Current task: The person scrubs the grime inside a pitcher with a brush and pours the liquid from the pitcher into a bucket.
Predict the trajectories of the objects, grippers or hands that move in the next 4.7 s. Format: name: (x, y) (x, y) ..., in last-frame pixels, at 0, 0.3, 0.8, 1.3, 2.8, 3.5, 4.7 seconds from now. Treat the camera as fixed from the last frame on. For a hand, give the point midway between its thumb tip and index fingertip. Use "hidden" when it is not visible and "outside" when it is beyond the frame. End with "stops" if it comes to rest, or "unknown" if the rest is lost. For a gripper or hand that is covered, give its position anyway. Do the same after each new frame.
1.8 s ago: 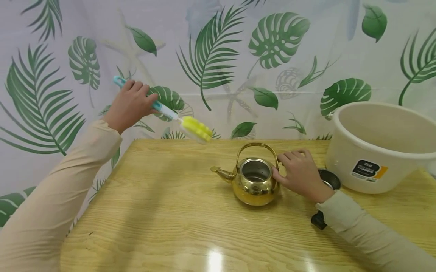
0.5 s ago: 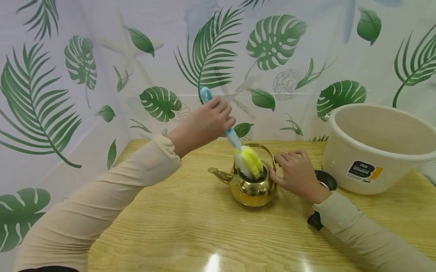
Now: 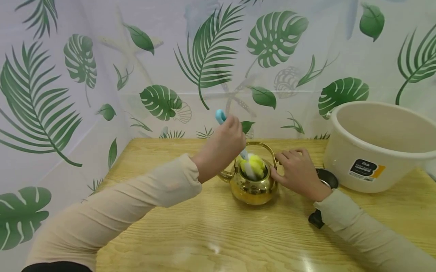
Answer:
yellow sponge brush with blue handle: (243, 151) (244, 155) (243, 155) (247, 152) (243, 148) (239, 146) (255, 150)
left hand: (234, 131) (236, 140) (237, 146) (246, 145) (242, 135) (240, 140) (258, 142)

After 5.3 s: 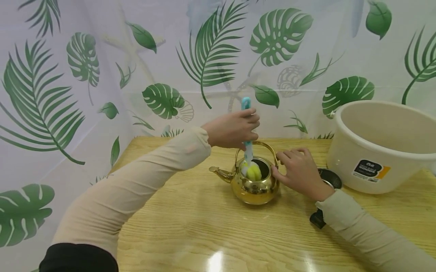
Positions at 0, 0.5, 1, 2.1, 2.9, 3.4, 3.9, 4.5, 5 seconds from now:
yellow sponge brush with blue handle: (248, 145) (252, 141) (258, 143) (248, 144) (244, 146) (234, 155) (231, 153) (260, 142) (277, 152)
left hand: (252, 143) (255, 135) (261, 137) (251, 140) (242, 143) (233, 156) (229, 152) (261, 140) (282, 141)

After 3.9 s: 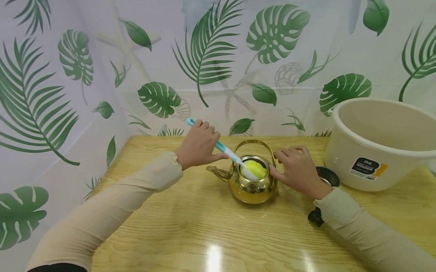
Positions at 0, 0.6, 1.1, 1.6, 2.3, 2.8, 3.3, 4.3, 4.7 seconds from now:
yellow sponge brush with blue handle: (228, 152) (257, 141) (275, 150) (254, 149) (232, 148) (242, 140) (251, 142) (242, 143) (245, 143)
left hand: (226, 151) (259, 139) (280, 140) (253, 137) (232, 146) (244, 140) (254, 140) (243, 141) (249, 143)

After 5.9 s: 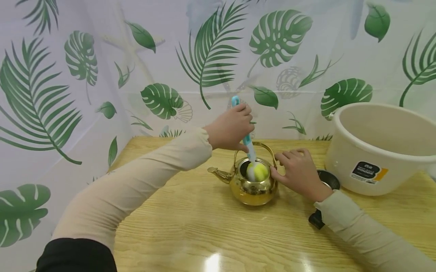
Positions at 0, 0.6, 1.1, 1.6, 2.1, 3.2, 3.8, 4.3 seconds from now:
yellow sponge brush with blue handle: (249, 144) (246, 138) (252, 138) (247, 139) (243, 136) (241, 145) (246, 147) (247, 148)
left hand: (251, 142) (247, 137) (254, 136) (249, 138) (243, 134) (242, 144) (246, 148) (248, 148)

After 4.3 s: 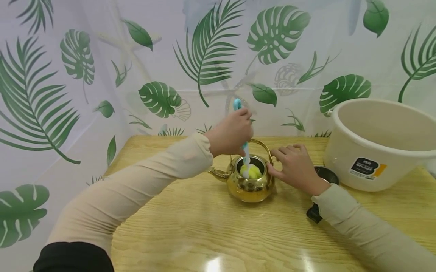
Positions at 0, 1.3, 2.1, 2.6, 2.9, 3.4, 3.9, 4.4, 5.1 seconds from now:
yellow sponge brush with blue handle: (245, 146) (245, 145) (244, 144) (238, 145) (235, 143) (223, 141) (211, 143) (203, 144) (199, 148)
left hand: (246, 146) (246, 144) (245, 144) (240, 144) (236, 142) (223, 141) (210, 143) (201, 144) (194, 146)

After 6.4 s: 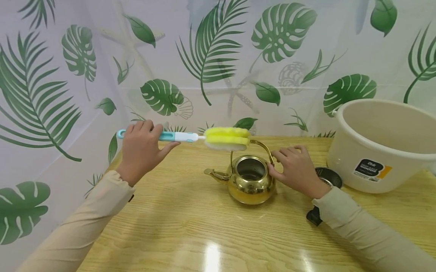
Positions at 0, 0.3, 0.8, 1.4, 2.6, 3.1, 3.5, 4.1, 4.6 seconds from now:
yellow sponge brush with blue handle: (183, 137) (172, 135) (156, 149) (156, 159) (160, 169) stops
left hand: (180, 140) (170, 142) (159, 157) (159, 165) (159, 173) (173, 169) (210, 182) (230, 183) (234, 173)

